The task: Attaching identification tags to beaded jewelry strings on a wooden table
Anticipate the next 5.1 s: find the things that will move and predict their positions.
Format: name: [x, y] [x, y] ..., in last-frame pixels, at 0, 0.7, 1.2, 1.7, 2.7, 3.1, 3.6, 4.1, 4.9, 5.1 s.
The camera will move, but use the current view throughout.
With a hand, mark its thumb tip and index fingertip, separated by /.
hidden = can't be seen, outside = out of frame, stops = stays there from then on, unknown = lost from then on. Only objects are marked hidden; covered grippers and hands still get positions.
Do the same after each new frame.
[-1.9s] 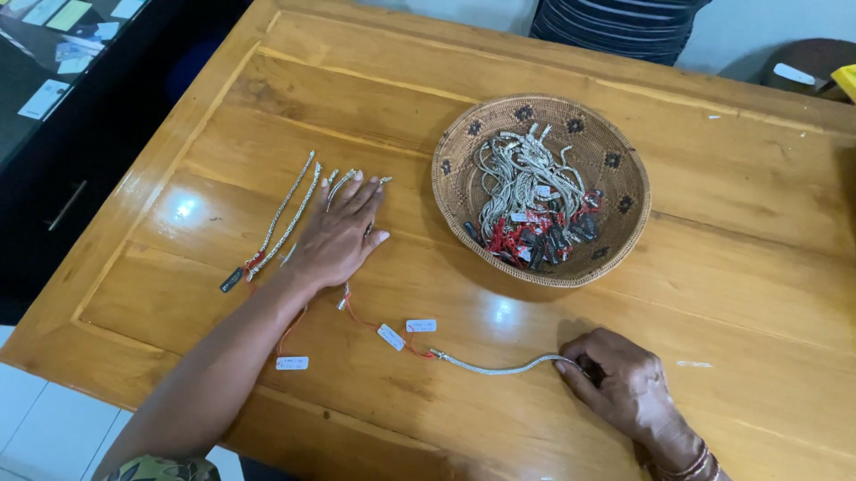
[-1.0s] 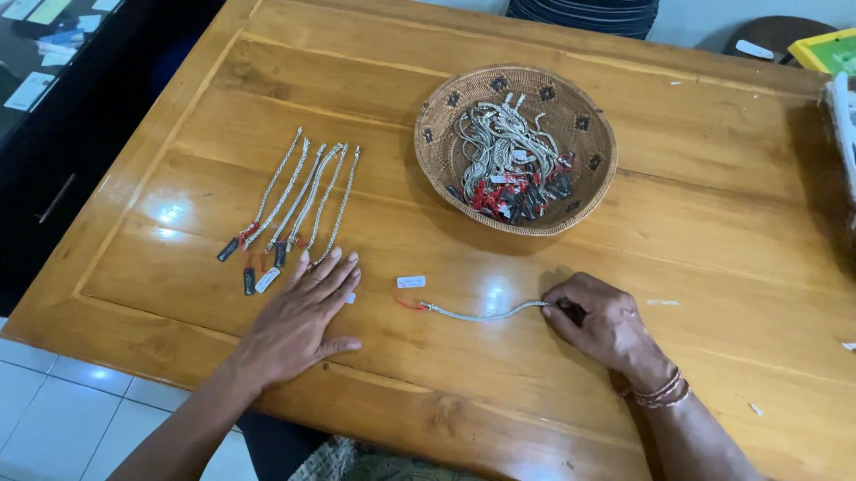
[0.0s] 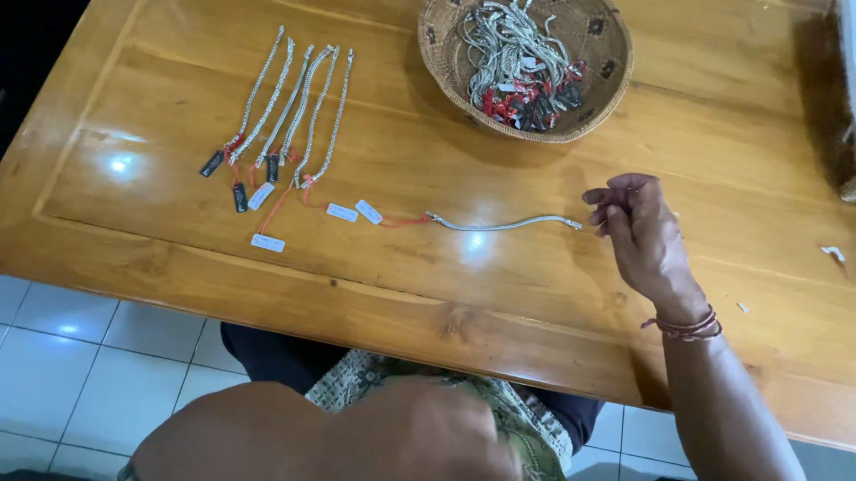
silver chain bracelet with white tag: [503, 226] [485, 233] [487, 230] [489, 228] [494, 230] [485, 232] [488, 232] [493, 225] [492, 234] [493, 234]
small purple polishing cloth: [611, 204] [502, 224] [472, 236] [471, 224] [531, 218] [483, 232] [467, 230] [436, 239] [526, 225] [509, 226]
left hand: [483, 476]/[511, 462] [424, 253]/[425, 236] [427, 252]/[419, 250] [425, 251]/[419, 254] [426, 253]/[421, 257] [431, 257]/[428, 248] [431, 253]/[430, 245] [428, 253]/[421, 257] [425, 250]/[421, 260] [429, 255]/[425, 250]
right hand: [615, 208]/[610, 191] [503, 230]/[499, 214] [469, 243]/[467, 237] [470, 238]/[471, 233] [531, 223]/[530, 217] [496, 233]/[491, 225] [472, 240]/[465, 234] [443, 247]/[442, 241] [524, 233]/[525, 228] [511, 233]/[509, 227]

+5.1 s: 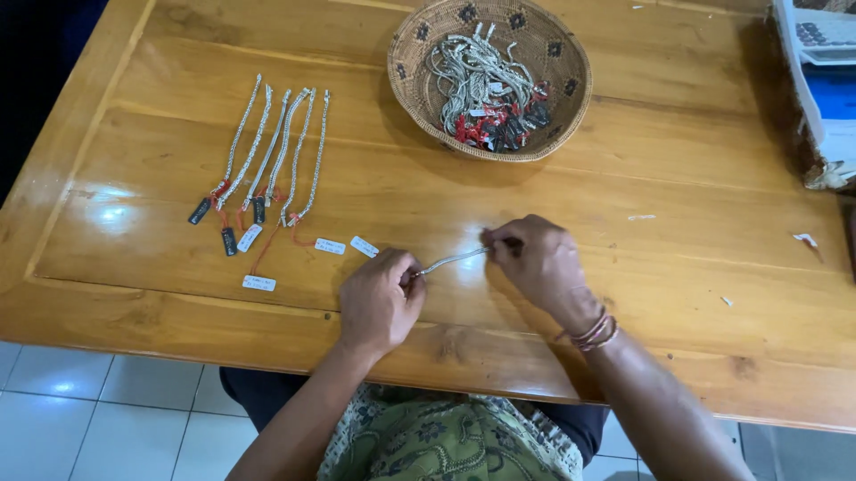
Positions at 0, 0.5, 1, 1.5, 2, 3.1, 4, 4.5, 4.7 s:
small purple polishing cloth: [492, 242] [505, 240] [470, 250] [437, 266] [522, 234] [537, 231] [434, 270] [427, 272] [475, 257]
left hand: [418, 277]/[413, 273] [428, 276]/[426, 282] [428, 275]/[421, 287] [428, 276]/[422, 286] [426, 276]/[422, 288] [420, 277]/[420, 275] [424, 283]/[420, 287] stops
right hand: [495, 248]/[493, 242] [507, 247]/[504, 241] [473, 259]/[470, 254] [451, 269]/[445, 261] [525, 246]/[521, 239] [545, 239]/[541, 230] [444, 276]/[443, 269] [443, 273]/[438, 269] [479, 265]/[476, 259]

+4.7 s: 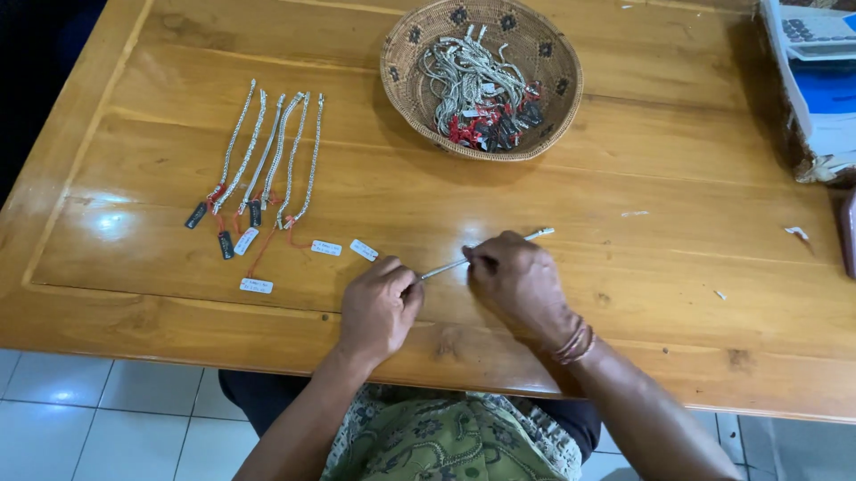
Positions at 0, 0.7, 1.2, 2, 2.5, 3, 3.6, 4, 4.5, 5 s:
silver chain bracelet with white tag: [480, 255] [479, 261] [492, 259] [506, 261] [501, 266] [500, 267] [501, 266] [503, 266] [501, 268] [505, 262]
small purple polishing cloth: [471, 255] [477, 258] [436, 272] [447, 276] [526, 255] [539, 257] [502, 263] [471, 271] [560, 252] [562, 262]
left hand: [418, 284]/[414, 290] [421, 284]/[415, 290] [428, 284]/[420, 284] [441, 287]/[437, 282] [441, 287]/[437, 291] [436, 289]/[432, 296] [437, 289]/[432, 296] [437, 289]/[431, 297] [433, 287]/[432, 288] [523, 273]/[522, 258]
right hand: [475, 264]/[472, 257] [478, 267]/[477, 261] [446, 279]/[443, 272] [453, 282]/[453, 274] [525, 263]/[525, 257] [542, 264]/[541, 256] [505, 273]/[503, 267] [479, 278]/[475, 274] [567, 258]/[564, 250] [564, 261]/[561, 247]

